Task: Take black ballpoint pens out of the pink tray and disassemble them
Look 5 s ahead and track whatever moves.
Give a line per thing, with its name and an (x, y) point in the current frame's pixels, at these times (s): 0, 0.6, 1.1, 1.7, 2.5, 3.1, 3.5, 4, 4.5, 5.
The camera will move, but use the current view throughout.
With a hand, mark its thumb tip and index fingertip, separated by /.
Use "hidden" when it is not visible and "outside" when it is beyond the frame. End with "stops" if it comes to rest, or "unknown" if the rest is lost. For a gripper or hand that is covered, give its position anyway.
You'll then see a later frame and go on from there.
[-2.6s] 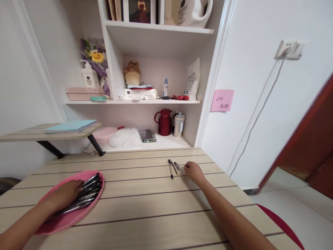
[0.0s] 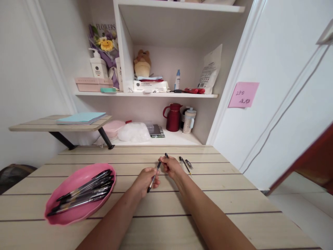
black ballpoint pen with clear barrel: (154, 176) (152, 180) (150, 180) (151, 182) (151, 181) (152, 181) (152, 183) (151, 174) stops
clear and black pen cap: (166, 156) (164, 158) (162, 158) (166, 157) (166, 162) (166, 164) stops
left hand: (159, 168)/(158, 173) (158, 167)/(157, 172) (159, 168)/(155, 171) (159, 169)/(159, 175) (157, 169)/(158, 173) (159, 169)/(159, 173) (158, 170)/(159, 174) (156, 162)/(156, 164) stops
right hand: (159, 159)/(161, 160) (157, 161)/(159, 162) (155, 159)/(159, 162) (160, 158)/(161, 162) (166, 161)/(168, 162) (158, 161)/(161, 166) unknown

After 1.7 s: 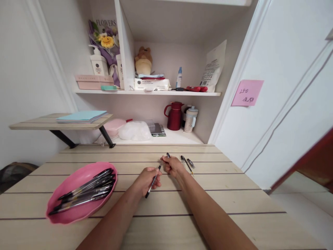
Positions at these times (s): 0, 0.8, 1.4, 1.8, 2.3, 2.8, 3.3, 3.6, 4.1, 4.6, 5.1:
black ballpoint pen with clear barrel: (153, 181) (153, 180) (153, 181) (153, 182) (153, 171) (155, 169) (152, 171) (152, 170) (153, 169) (162, 173) (162, 173)
clear and black pen cap: (168, 156) (167, 161) (168, 163) stops
left hand: (161, 168)/(161, 174) (159, 168)/(160, 172) (161, 168)/(161, 172) (160, 169)/(161, 173) (158, 161)/(158, 163) (161, 162)/(159, 163) (160, 165)/(158, 164) (160, 165)/(157, 164) (157, 167)/(156, 166) (156, 165)/(156, 165) unknown
right hand: (161, 157)/(163, 161) (168, 160)/(170, 161) (160, 160)/(163, 165) unknown

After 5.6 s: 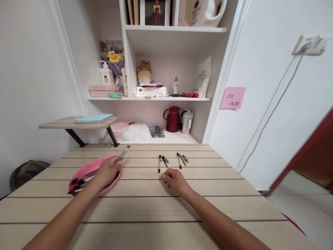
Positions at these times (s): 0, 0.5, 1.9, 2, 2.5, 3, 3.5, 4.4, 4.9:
black ballpoint pen with clear barrel: (119, 158) (160, 183) (153, 180) (152, 180) (148, 179) (141, 174) (141, 174) (136, 172) (137, 163)
clear and black pen cap: (125, 151) (170, 162) (164, 160) (164, 159) (160, 159) (153, 159) (156, 157) (152, 154) (151, 153)
left hand: (121, 165)/(122, 165) (162, 181)/(163, 186) (158, 177)/(160, 179) (157, 176)/(159, 178) (153, 173)/(155, 176) (150, 171)/(147, 175) (148, 169)/(147, 174) (140, 168)/(141, 171) (140, 161)/(139, 162)
right hand: (163, 176)/(164, 180) (169, 159)/(169, 162) (162, 164)/(160, 167) (161, 163)/(162, 168) (154, 162)/(158, 166) (147, 159)/(150, 162) (148, 157)/(149, 158) (147, 159)/(148, 157) (151, 156)/(153, 156)

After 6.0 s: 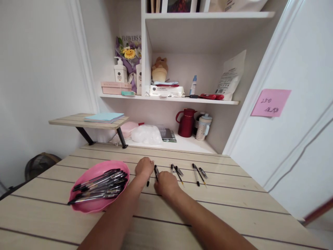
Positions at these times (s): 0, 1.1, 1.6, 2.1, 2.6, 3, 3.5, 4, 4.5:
black ballpoint pen with clear barrel: hidden hidden hidden hidden (110, 170) (168, 200) stops
clear and black pen cap: hidden hidden hidden hidden (119, 160) (163, 177) (145, 170) (171, 189) (171, 189)
left hand: (153, 162)/(151, 165) (141, 168)/(142, 165) (146, 164)/(146, 159) (102, 180)/(104, 180) (130, 169)/(127, 169) (170, 184)/(168, 181) (153, 173)/(151, 175) (162, 183)/(164, 182) (160, 181)/(160, 182)
right hand: (159, 184)/(160, 180) (159, 181)/(162, 180) (164, 189)/(166, 188) (173, 204)/(175, 207) (177, 204)/(180, 213) (167, 199)/(167, 211) (174, 210)/(175, 218) (171, 204)/(174, 216) (170, 206)/(171, 215)

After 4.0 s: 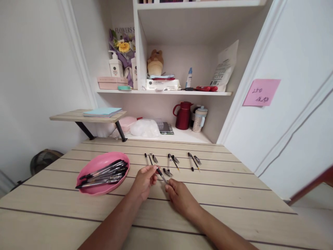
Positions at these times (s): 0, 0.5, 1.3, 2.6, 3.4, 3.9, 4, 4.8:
black ballpoint pen with clear barrel: (166, 181) (165, 182) (165, 184) (159, 188) (162, 183) (160, 178) (160, 183) (164, 186)
left hand: (158, 168)/(160, 168) (156, 166)/(157, 167) (156, 166)/(158, 164) (166, 173)/(166, 175) (166, 174)/(169, 178) (167, 174)/(162, 178) (166, 173)/(163, 178) (169, 176)/(173, 181)
right hand: (167, 185)/(169, 194) (166, 187)/(167, 194) (163, 183)/(164, 195) (163, 160)/(164, 167) (168, 157)/(167, 163) (162, 161)/(165, 168) (163, 162)/(163, 166) (178, 150)/(179, 154)

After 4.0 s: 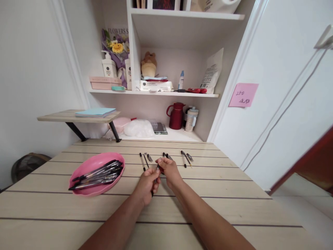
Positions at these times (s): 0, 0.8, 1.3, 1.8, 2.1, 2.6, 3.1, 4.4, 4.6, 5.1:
black ballpoint pen with clear barrel: (155, 180) (159, 182) (153, 181) (161, 185) (163, 180) (164, 184) (169, 186) (217, 182) stops
thin black ink refill: hidden (169, 158) (181, 174) (182, 186) stops
left hand: (161, 170)/(158, 175) (164, 173)/(167, 177) (160, 174)/(158, 176) (168, 178)/(167, 179) (168, 180)/(167, 179) (160, 171)/(158, 168) (99, 172)/(99, 175) (166, 183)/(167, 182) (168, 181)/(168, 182) (169, 172)/(168, 177)
right hand: (157, 159)/(158, 164) (172, 148)/(173, 152) (173, 159)/(176, 160) (161, 167)/(167, 173) (165, 167)/(167, 173) (176, 168)/(174, 171) (170, 176)/(173, 170) (170, 160)/(171, 168) (168, 163)/(171, 167) (186, 155)/(188, 157)

